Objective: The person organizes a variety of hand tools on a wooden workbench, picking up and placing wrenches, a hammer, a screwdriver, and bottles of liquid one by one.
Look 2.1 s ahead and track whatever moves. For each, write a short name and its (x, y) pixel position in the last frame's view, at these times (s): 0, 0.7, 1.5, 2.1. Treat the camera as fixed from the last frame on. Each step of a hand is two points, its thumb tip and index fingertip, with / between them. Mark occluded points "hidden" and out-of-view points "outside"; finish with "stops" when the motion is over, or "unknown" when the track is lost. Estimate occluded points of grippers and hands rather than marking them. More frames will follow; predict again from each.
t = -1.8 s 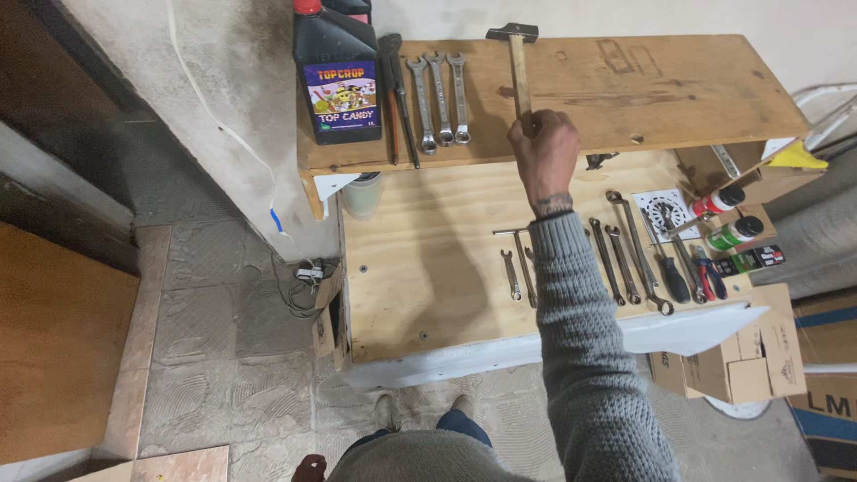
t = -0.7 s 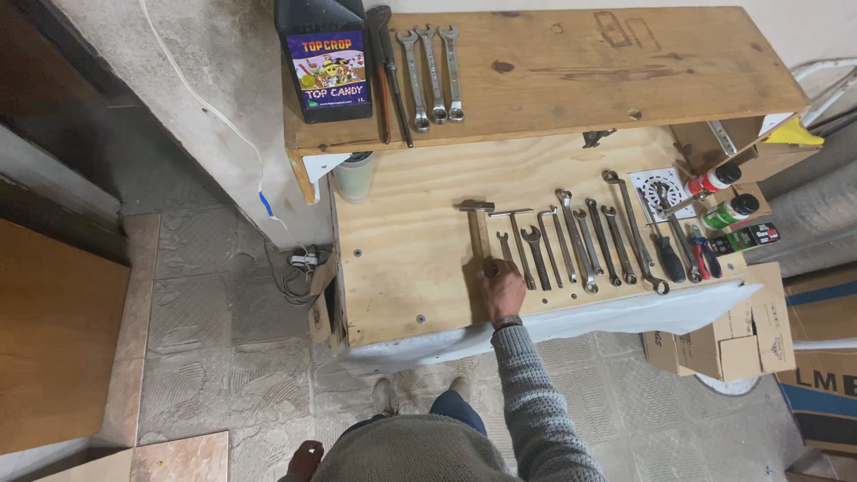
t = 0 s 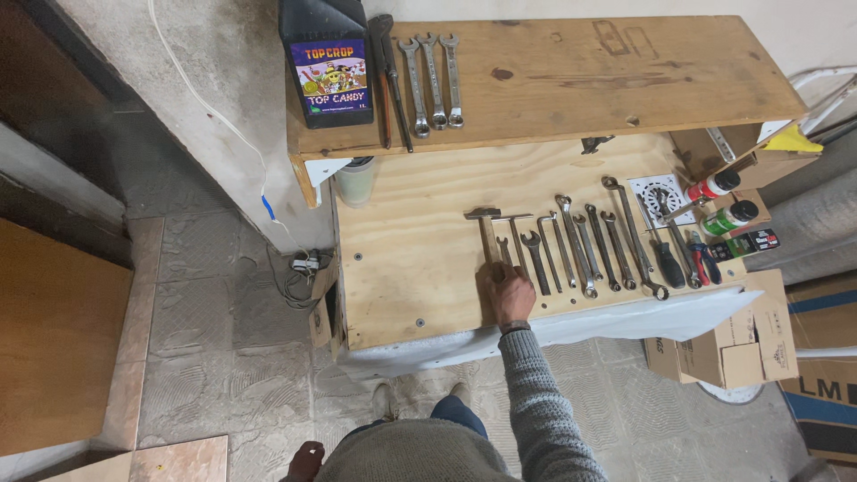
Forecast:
silver combination wrench: (451, 80) (451, 80) (481, 79) (486, 233)
right hand: (493, 268)/(497, 269) (485, 165)/(494, 157) (479, 113)/(488, 108) (484, 266)/(487, 261)

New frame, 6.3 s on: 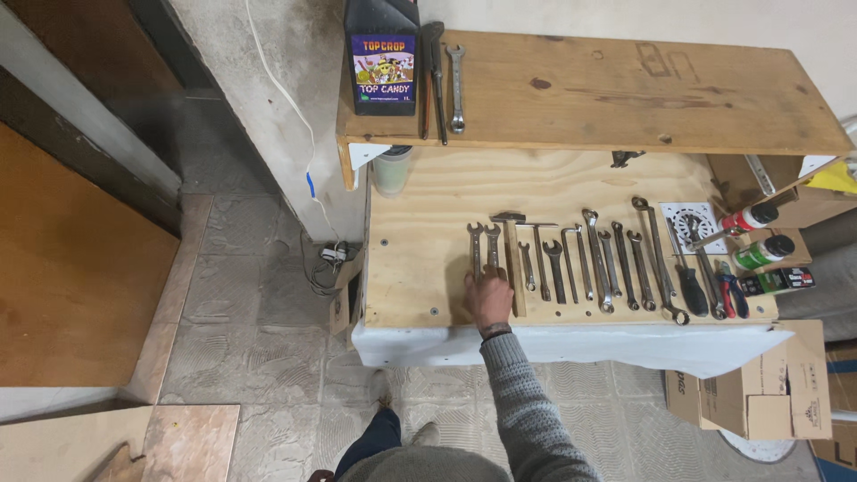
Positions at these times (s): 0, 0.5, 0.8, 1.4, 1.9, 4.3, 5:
silver combination wrench: (457, 88) (467, 84) (479, 85) (490, 174) (468, 256) (455, 259) (455, 259)
dark long-handled pipe wrench: (434, 80) (434, 80) (434, 80) (434, 80) (434, 80) (453, 85) (453, 95)
right hand: (464, 278)/(477, 274) (464, 102)/(479, 100) (472, 105)/(483, 104) (485, 211)/(491, 203) (466, 275)/(470, 272) (448, 96)/(466, 108) (455, 128)/(475, 131)

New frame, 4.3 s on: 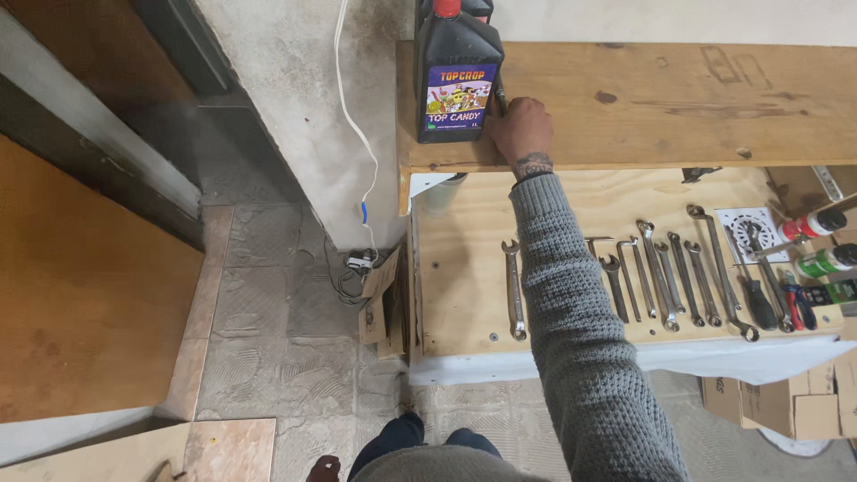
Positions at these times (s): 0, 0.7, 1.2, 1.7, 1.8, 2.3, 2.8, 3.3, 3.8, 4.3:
dark long-handled pipe wrench: (499, 104) (506, 116) (513, 214) (492, 272) (489, 274) (487, 276) (485, 276) (484, 275) (486, 279) (489, 288)
right hand: (490, 113)/(508, 125) (501, 149)/(521, 152) (508, 259)/(523, 249) (487, 301)/(499, 294) (484, 297)/(500, 293) (477, 283)/(492, 294) (476, 283)/(492, 295) (477, 291)/(497, 291) (478, 291)/(493, 294) (463, 207)/(515, 175)

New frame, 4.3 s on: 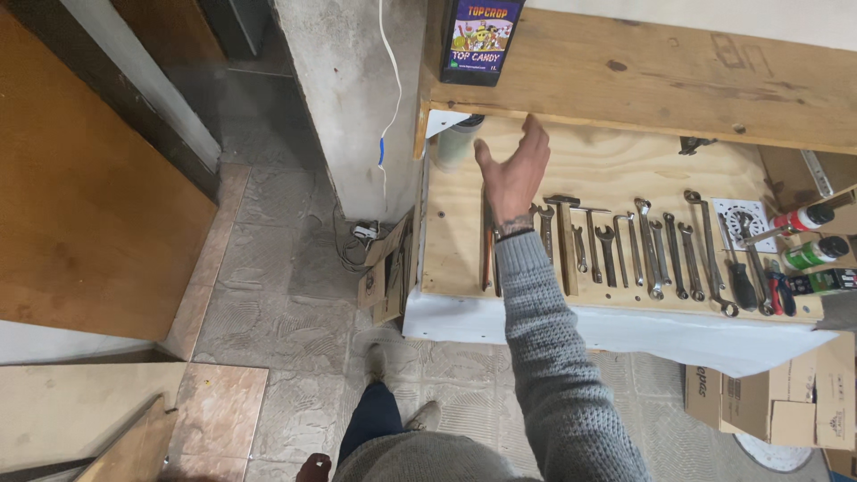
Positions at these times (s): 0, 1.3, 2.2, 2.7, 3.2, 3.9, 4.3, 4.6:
black bottle with purple Top Candy label: (481, 36) (493, 37) (472, 152) (472, 162) (473, 166) (463, 170) stops
left hand: (332, 458)/(332, 455) (299, 397)/(302, 397) (298, 423)/(300, 423) (297, 418)/(300, 418) (301, 416)/(304, 416) (318, 432)/(317, 433) (316, 413)/(316, 414) (314, 399)/(315, 398)
right hand: (479, 142)/(530, 116) (449, 53)/(543, 39) (440, 163)/(513, 160) (443, 170)/(508, 168) (445, 174)/(507, 174) (467, 126)/(548, 124) outside outside

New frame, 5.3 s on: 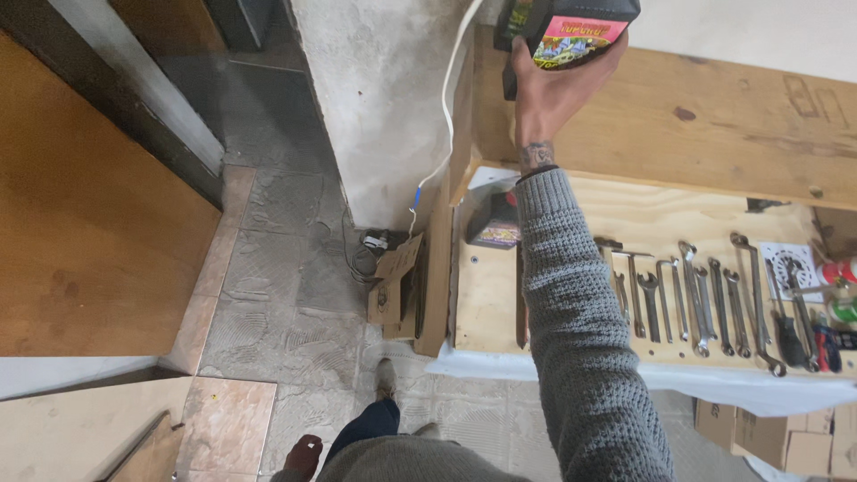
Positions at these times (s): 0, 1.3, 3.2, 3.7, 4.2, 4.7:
black bottle with pink label: (576, 27) (507, 276) (497, 277) stops
black bottle with green label: (512, 33) hidden outside outside (574, 36) (603, 267)
left hand: (323, 440)/(325, 438) (321, 477)/(323, 474) unknown
right hand: (519, 41)/(625, 25) (466, 274)/(536, 276) outside outside (550, 13)/(608, 10) (530, 240)/(647, 247)

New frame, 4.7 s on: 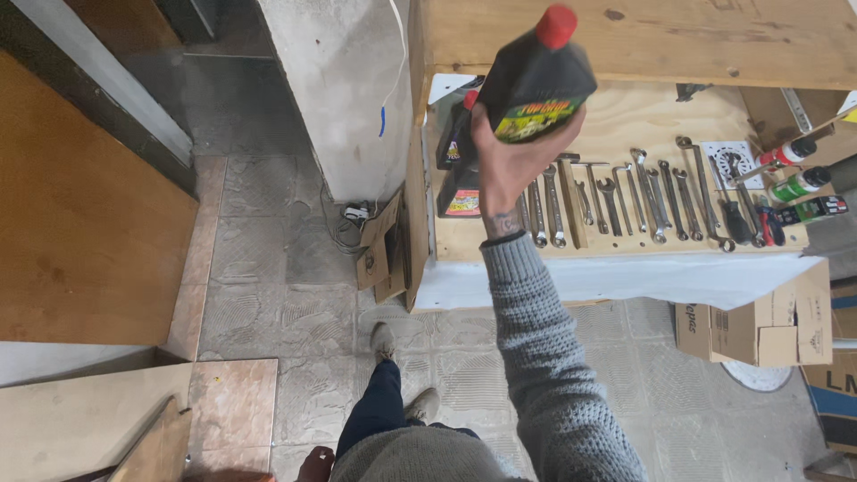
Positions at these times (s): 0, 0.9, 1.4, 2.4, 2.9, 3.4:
black bottle with green label: (536, 91) (481, 226) (483, 223) (494, 237) stops
left hand: (334, 450)/(335, 449) (303, 418)/(303, 420) (327, 427)/(327, 427) (431, 440)/(430, 437) (433, 423)/(435, 424) (504, 428)/(503, 432)
right hand: (480, 107)/(582, 102) (446, 235)/(507, 230) (439, 240)/(504, 226) (497, 267)/(530, 230) (543, 370)/(553, 355) (621, 404)/(626, 399)

